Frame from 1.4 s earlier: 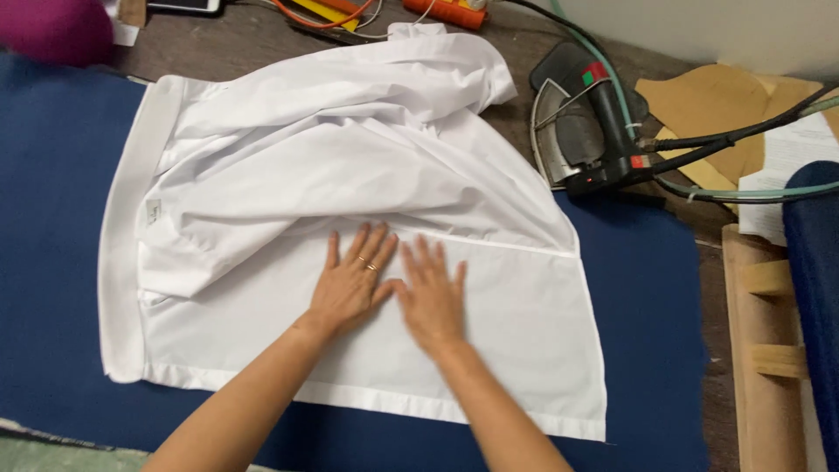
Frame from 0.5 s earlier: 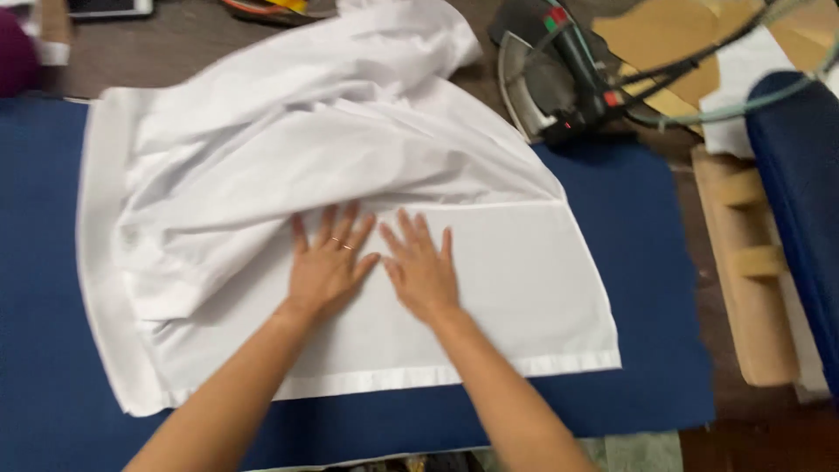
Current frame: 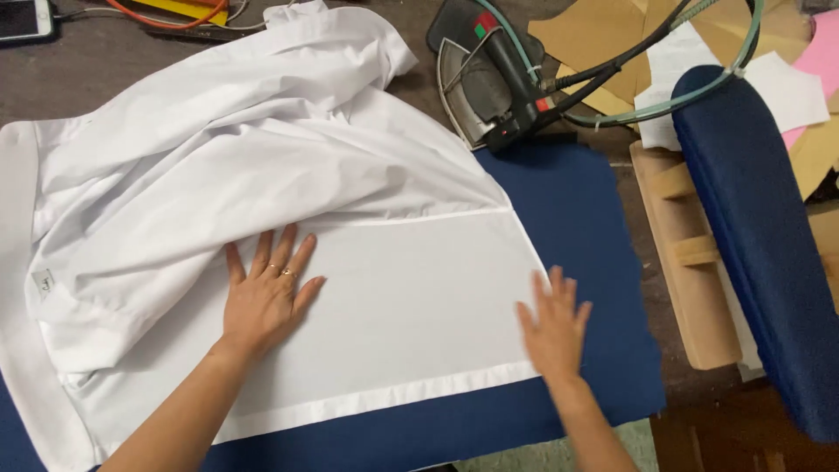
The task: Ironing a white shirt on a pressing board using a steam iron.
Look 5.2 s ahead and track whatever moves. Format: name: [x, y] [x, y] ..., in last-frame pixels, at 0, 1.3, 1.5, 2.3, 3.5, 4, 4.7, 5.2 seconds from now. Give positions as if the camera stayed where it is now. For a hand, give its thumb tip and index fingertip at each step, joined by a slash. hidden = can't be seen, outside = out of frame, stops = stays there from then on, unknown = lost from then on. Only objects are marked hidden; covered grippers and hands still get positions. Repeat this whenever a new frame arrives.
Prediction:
steam iron with black handle: [494, 87] [483, 209] [490, 268] [463, 251] [540, 260] [504, 291] [401, 347] [557, 330]
left hand: [321, 281]/[313, 239] [313, 279]/[303, 241] [310, 279]/[300, 241] [324, 275]/[302, 233] [262, 323]/[227, 289] [273, 338]/[236, 303] [227, 355]/[192, 323] [224, 357]/[188, 324]
right hand: [518, 306]/[532, 274] [463, 198]/[501, 201] [465, 269]/[501, 266] [425, 241]/[473, 254] [517, 249]/[554, 267] [486, 305]/[522, 299] [367, 391]/[417, 365] [549, 355]/[563, 330]

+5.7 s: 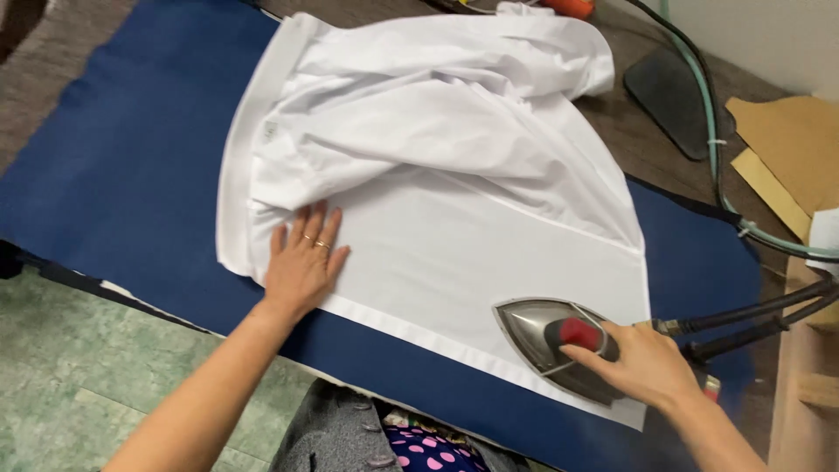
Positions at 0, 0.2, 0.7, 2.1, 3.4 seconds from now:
steam iron with black handle: [583, 349] [515, 321] [424, 252] [392, 214] [352, 236]
left hand: [346, 249]/[336, 210] [346, 251]/[331, 210] [348, 253]/[336, 213] [282, 149]/[273, 149] [234, 190]/[234, 192]
right hand: [564, 349]/[591, 351] [484, 312]/[524, 332] [387, 227]/[431, 242] [343, 181]/[397, 208] [310, 220]/[361, 236]

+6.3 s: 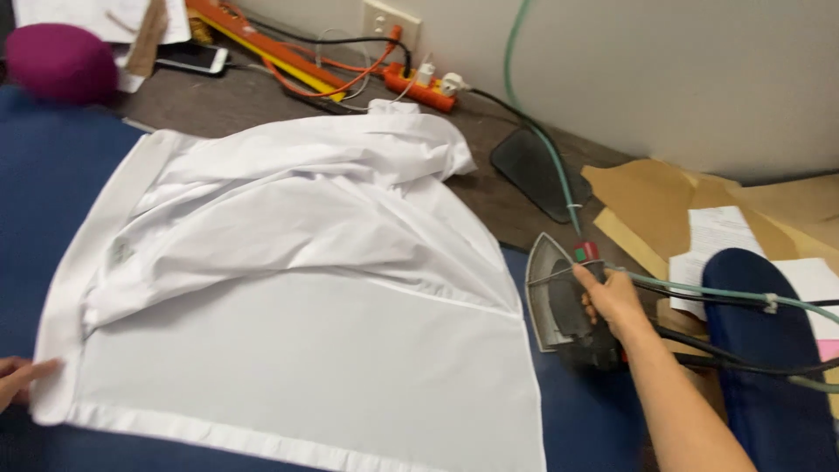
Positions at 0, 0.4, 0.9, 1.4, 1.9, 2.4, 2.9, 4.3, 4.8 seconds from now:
white shirt: [302, 282] [302, 282] [299, 293] [262, 394] [268, 359] [272, 344] [249, 338] [439, 344] [253, 288]
left hand: [68, 353]/[49, 372] [64, 353]/[46, 388] [47, 346]/[44, 353] outside [70, 325]/[51, 318] [74, 300]/[31, 324] outside [277, 278]/[290, 260] outside
right hand: [576, 266]/[585, 285] [569, 397]/[573, 397] [553, 456]/outside unknown

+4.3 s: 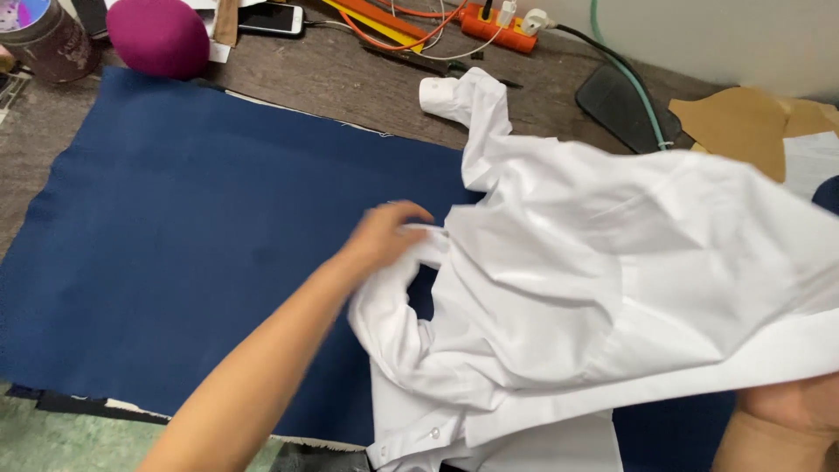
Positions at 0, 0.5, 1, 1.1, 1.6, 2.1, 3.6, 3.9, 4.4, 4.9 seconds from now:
white shirt: [590, 288] [497, 242] [414, 270] [404, 270] [400, 277] [414, 256] [386, 266] [386, 262] [404, 263] [415, 263]
left hand: [418, 238]/[424, 221] [127, 449]/[114, 409] [259, 207]/[244, 192] [204, 210]/[193, 199] [260, 234]/[253, 197] [293, 167]/[288, 157] [266, 219]/[258, 203] [275, 197]/[256, 163] [279, 186]/[272, 161] [273, 315]/[238, 316]

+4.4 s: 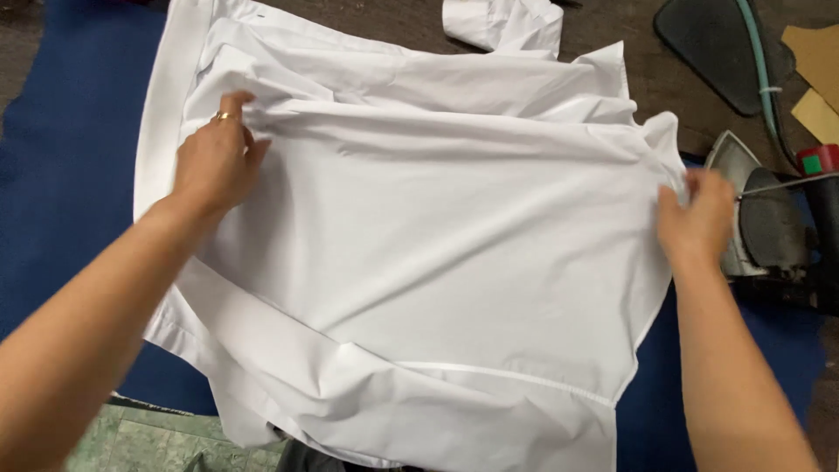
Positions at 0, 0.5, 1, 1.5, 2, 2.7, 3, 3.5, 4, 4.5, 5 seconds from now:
white shirt: [413, 236] [425, 238] [417, 234] [419, 230] [400, 228] [393, 238] stops
steam iron with black handle: [773, 220] [773, 220] [773, 220] [773, 220] [773, 220] [773, 220] [773, 220] [773, 220] [781, 221] [684, 281] [612, 371]
left hand: [257, 145]/[248, 113] [252, 304]/[212, 305] [264, 303]/[236, 284] [156, 180]/[130, 171] [175, 163]/[149, 147] [329, 218]/[322, 166] [298, 178]/[267, 132] [359, 251]/[341, 186] [455, 393]/[454, 354] [441, 401]/[429, 382] [393, 368]/[373, 351]
right hand: [667, 194]/[679, 188] [623, 340]/[639, 351] [629, 352]/[638, 368] [469, 292]/[459, 284] [186, 271]/[193, 290] [350, 238]/[359, 191] [597, 223]/[621, 193] [624, 324]/[651, 285] [789, 162]/[789, 190] [679, 267]/[688, 283] [581, 398]/[617, 385]

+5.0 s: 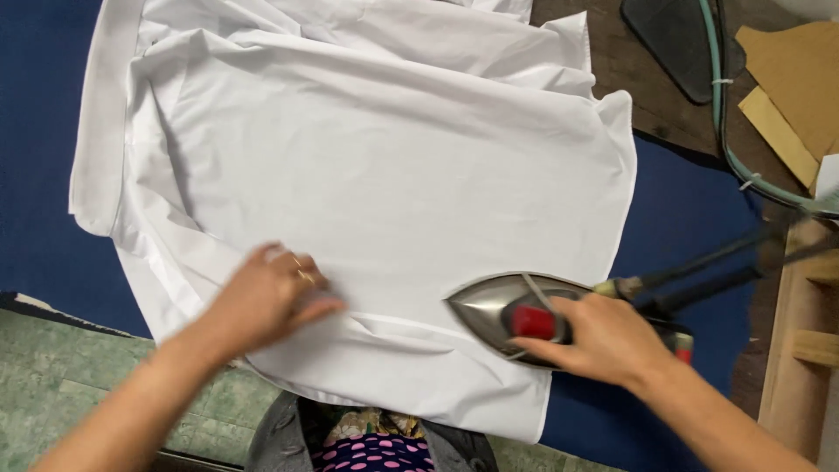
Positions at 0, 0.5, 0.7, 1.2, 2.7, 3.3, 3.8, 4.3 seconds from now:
steam iron with black handle: [551, 325] [508, 310] [454, 296] [318, 249] [495, 245] [269, 182] [353, 217] [267, 204]
left hand: [340, 309]/[323, 294] [288, 290]/[246, 287] [275, 303]/[242, 297] [242, 320]/[227, 304] [251, 145]/[241, 114] [121, 158]/[97, 81] [124, 147]/[107, 104] [106, 128]/[123, 82]
right hand: [517, 343]/[552, 335] [464, 319]/[505, 317] [395, 304]/[444, 299] [223, 244]/[296, 252] [453, 221]/[498, 249] [177, 152]/[238, 165] [278, 221]/[335, 224] [169, 211]/[250, 209]

